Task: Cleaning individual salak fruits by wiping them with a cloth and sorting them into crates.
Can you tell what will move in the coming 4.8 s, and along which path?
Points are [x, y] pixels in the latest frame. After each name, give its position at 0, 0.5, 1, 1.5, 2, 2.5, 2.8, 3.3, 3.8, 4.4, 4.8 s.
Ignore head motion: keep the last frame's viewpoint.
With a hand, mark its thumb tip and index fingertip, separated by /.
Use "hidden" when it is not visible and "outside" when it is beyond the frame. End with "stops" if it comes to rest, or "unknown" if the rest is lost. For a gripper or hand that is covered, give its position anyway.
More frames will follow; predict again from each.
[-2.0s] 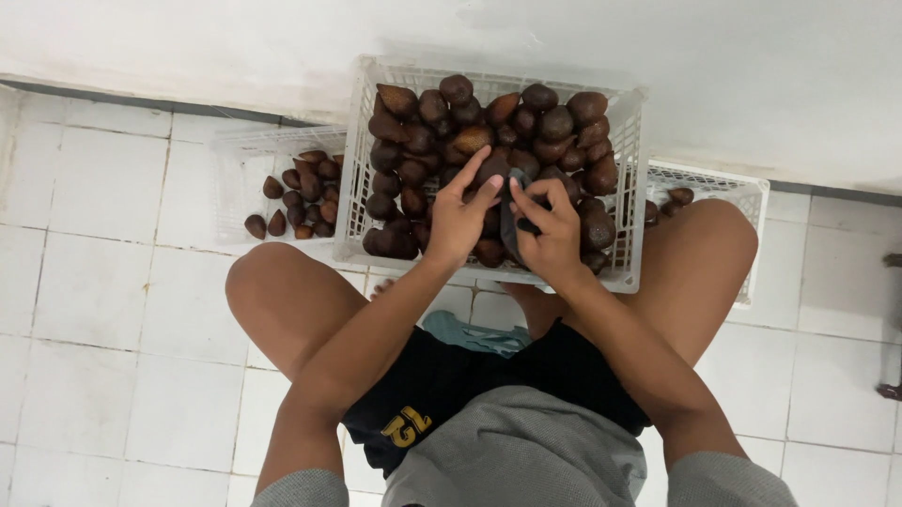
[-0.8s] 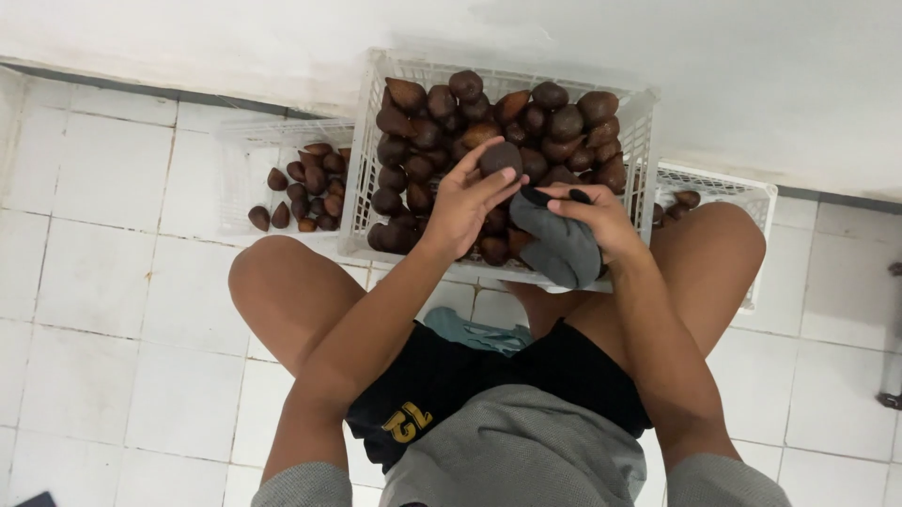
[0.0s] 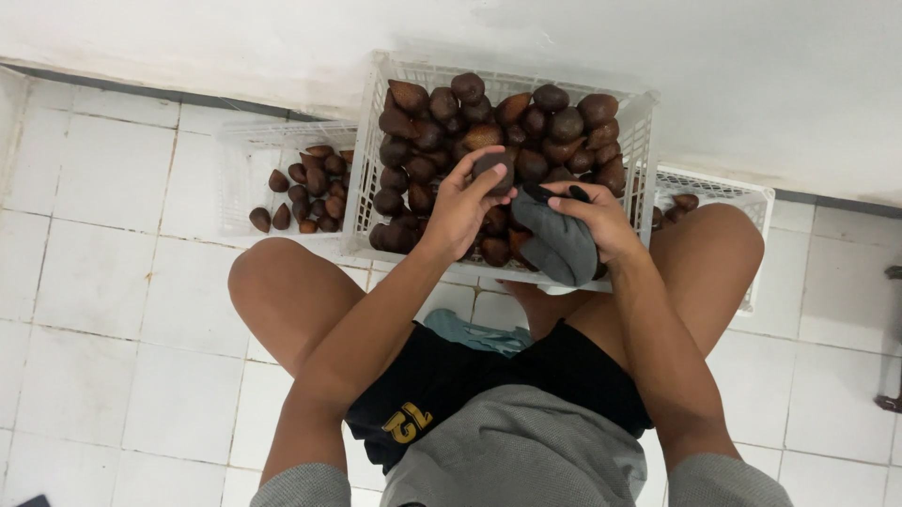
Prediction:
gray cloth: [555, 237] [565, 200] [540, 195] [510, 184] [518, 167] [354, 116] [206, 92] [217, 138] [249, 167] [279, 193] [236, 93]
round brown salak fruit: [493, 172] [493, 175] [482, 179] [461, 171] [433, 150] [329, 121] [199, 105] hidden hidden hidden hidden
left hand: [500, 168]/[503, 149] [486, 163]/[500, 150] [523, 188]/[501, 161] [492, 178]/[482, 149] [453, 153]/[435, 121] [353, 142]/[290, 83] [186, 142]/[127, 104] [41, 178]/[22, 162] [27, 155]/[20, 141] [39, 151]/[26, 132] [45, 142]/[56, 126]
right hand: [547, 206]/[542, 190] [588, 161]/[574, 156] [572, 171]/[555, 164] [560, 194]/[576, 126] [515, 181]/[525, 148] [350, 126]/[351, 86] [192, 109]/[201, 68] [186, 156]/[227, 132] [274, 181]/[308, 174] [265, 160]/[312, 148] [220, 91]/[246, 79]

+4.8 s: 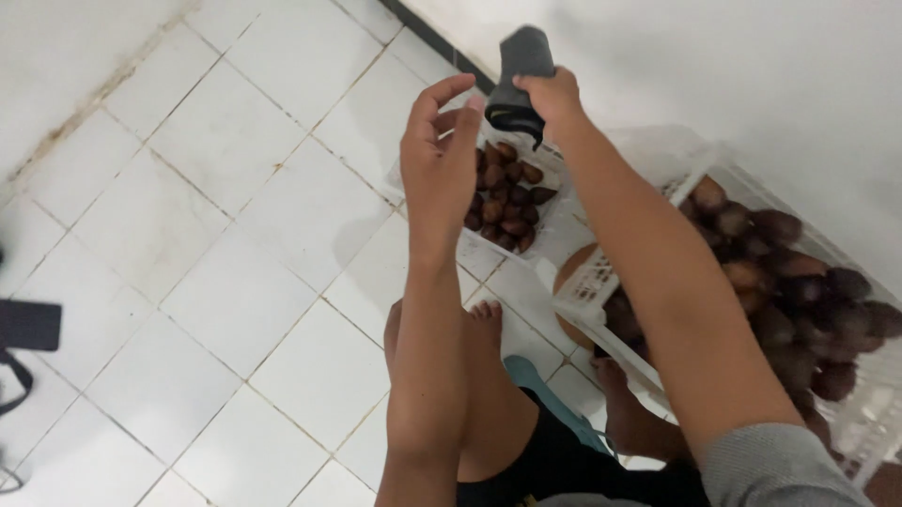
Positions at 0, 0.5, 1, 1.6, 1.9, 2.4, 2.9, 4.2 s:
gray cloth: [521, 82] [793, 217] [882, 363] outside [893, 380] outside outside [886, 376]
pointed brown salak fruit: hidden hidden hidden hidden hidden [726, 297] [787, 274] [812, 347]
left hand: [472, 99]/[474, 79] [645, 141]/[645, 143] [706, 277]/[701, 254] [693, 287]/[694, 266] [687, 304]/[687, 274] [734, 324]/[727, 285] [811, 261]/[767, 231] [814, 374]/[796, 336]
right hand: [516, 75]/[534, 73] [799, 216]/[806, 193] [895, 376]/[901, 353] outside outside outside outside [859, 392]/outside

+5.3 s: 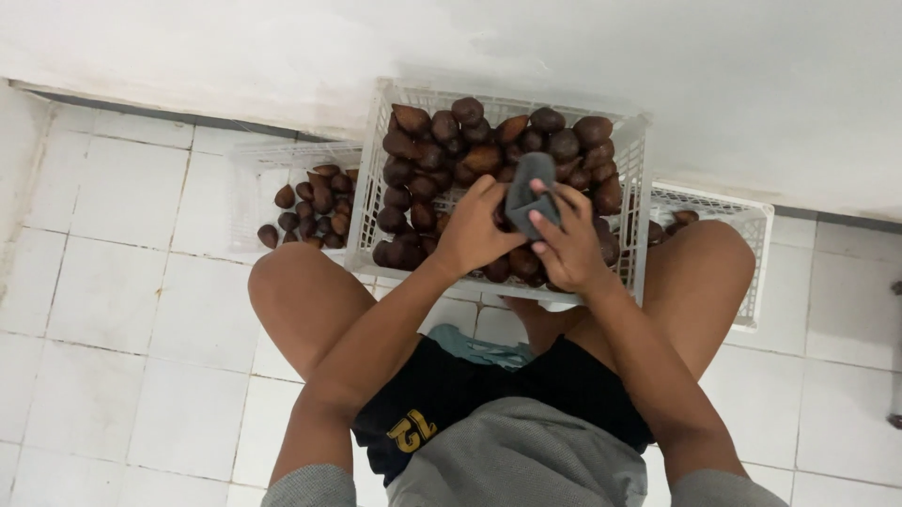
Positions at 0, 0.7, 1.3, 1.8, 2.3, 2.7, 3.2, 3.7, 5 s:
gray cloth: [531, 196] [548, 194] [553, 223] [546, 199] [555, 221] [544, 200] [555, 229] [548, 199] [536, 202]
pointed brown salak fruit: [513, 211] [522, 216] [539, 221] [531, 224] [544, 221] [520, 222] [547, 223] [530, 226] [506, 208]
left hand: [531, 226]/[520, 201] [528, 219]/[533, 193] [537, 232]/[534, 207] [535, 228]/[530, 229] [543, 233]/[540, 209] [527, 227]/[523, 235] [541, 233]/[543, 207] [538, 232]/[533, 219] [526, 216]/[510, 198]
right hand: [535, 247]/[528, 211] [543, 235]/[527, 207] [569, 189]/[547, 175] [551, 216]/[537, 190] [576, 189]/[560, 169] [540, 229]/[528, 205] [574, 188]/[549, 174] [551, 217]/[538, 192] [533, 215]/[536, 171]

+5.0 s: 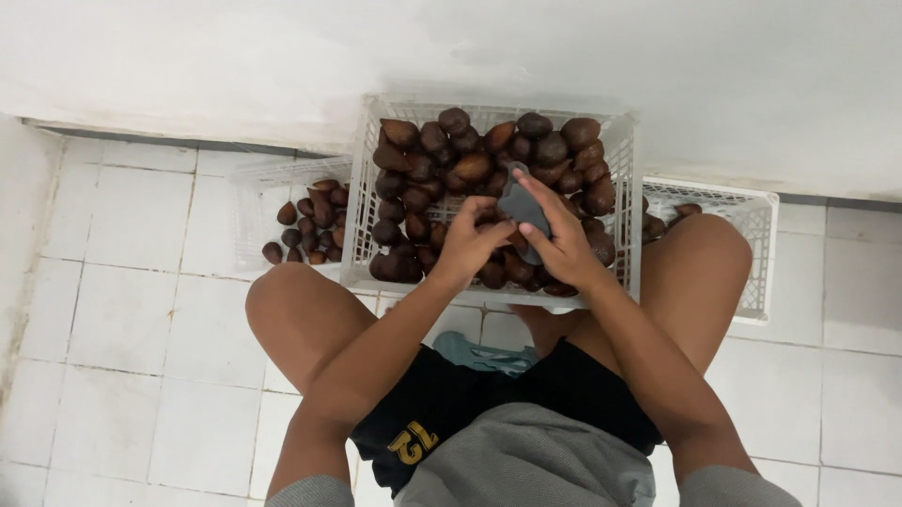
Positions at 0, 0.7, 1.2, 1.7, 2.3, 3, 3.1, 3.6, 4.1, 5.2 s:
gray cloth: [523, 208] [534, 207] [521, 220] [501, 214] [516, 220] [528, 212] [527, 212] [526, 221] [521, 224] [531, 215]
pointed brown salak fruit: [496, 215] [504, 204] [477, 186] [475, 195] [493, 208] [510, 218] [508, 215] [480, 192] [484, 193] [496, 213]
left hand: [515, 222]/[500, 204] [520, 217]/[506, 183] [484, 185]/[474, 169] [484, 180]/[474, 178] [507, 197]/[496, 192] [523, 214]/[512, 192] [516, 213]/[505, 190] [487, 189]/[475, 169] [493, 196]/[478, 172] [505, 209]/[495, 188]
right hand: [521, 221]/[521, 177] [537, 216]/[538, 178] [533, 218]/[524, 190] [512, 237]/[496, 219] [523, 223]/[513, 196] [533, 213]/[524, 187] [532, 213]/[522, 190] [530, 217]/[523, 192] [521, 226]/[512, 203] [537, 212]/[529, 190]

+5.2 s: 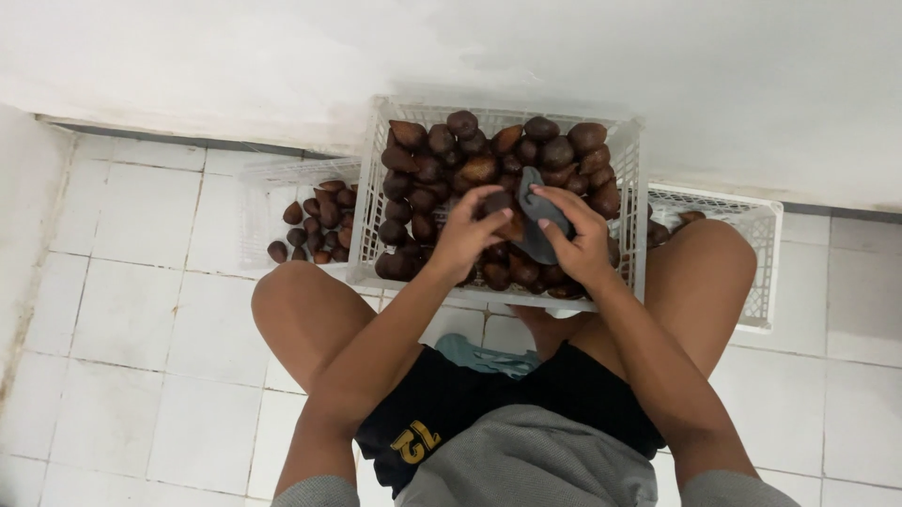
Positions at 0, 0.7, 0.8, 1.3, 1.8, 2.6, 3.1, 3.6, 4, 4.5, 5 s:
gray cloth: [538, 215] [531, 223] [537, 216] [522, 229] [528, 224] [528, 233] [542, 219] stops
pointed brown salak fruit: [503, 214] [493, 205] [505, 216] [479, 195] [494, 206] [491, 200] [519, 222] [504, 202] [512, 216] [505, 205] [513, 221]
left hand: [512, 210]/[503, 189] [502, 203]/[492, 184] [519, 213]/[507, 192] [482, 186]/[470, 172] [508, 203]/[496, 183] [496, 195]/[487, 180] [520, 222]/[513, 193] [497, 201]/[498, 183] [510, 215]/[508, 191] [496, 201]/[499, 183] [508, 214]/[511, 196]
right hand: [544, 213]/[537, 191] [535, 223]/[527, 199] [543, 215]/[535, 190] [524, 234]/[514, 214] [526, 228]/[520, 206] [532, 227]/[523, 205] [544, 214]/[539, 192] stops

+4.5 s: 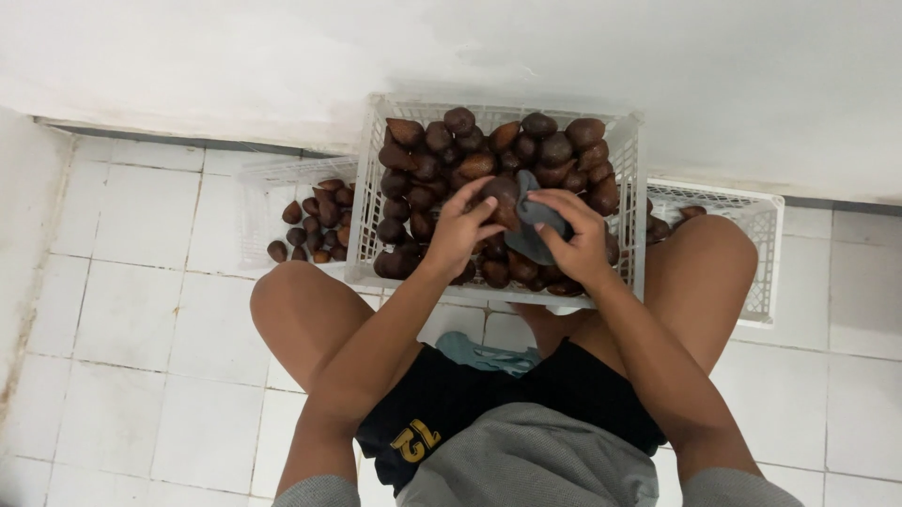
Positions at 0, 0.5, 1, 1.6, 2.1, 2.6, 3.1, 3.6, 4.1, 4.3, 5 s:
gray cloth: [534, 218] [537, 218] [532, 222] [524, 234] [540, 218] [528, 231] [540, 214] [543, 215] [538, 230] [534, 232] [535, 224]
pointed brown salak fruit: [502, 201] [510, 217] [499, 208] [483, 197] [513, 219] [488, 194] [512, 211] [509, 209] [498, 213] [495, 221] [496, 223]
left hand: [493, 197]/[496, 179] [505, 211]/[508, 192] [494, 203]/[495, 188] [500, 191]/[480, 184] [527, 222]/[508, 199] [498, 189]/[487, 173] [516, 209]/[512, 181] [514, 219]/[511, 185] [510, 236]/[493, 192] [506, 242]/[490, 202] [494, 219]/[498, 198]
right hand: [539, 216]/[532, 194] [539, 214]/[532, 191] [534, 221]/[525, 199] [528, 237]/[515, 219] [542, 212]/[537, 191] [528, 232]/[518, 211] [542, 207]/[543, 177] [555, 203]/[554, 175] [554, 214]/[549, 189] stops

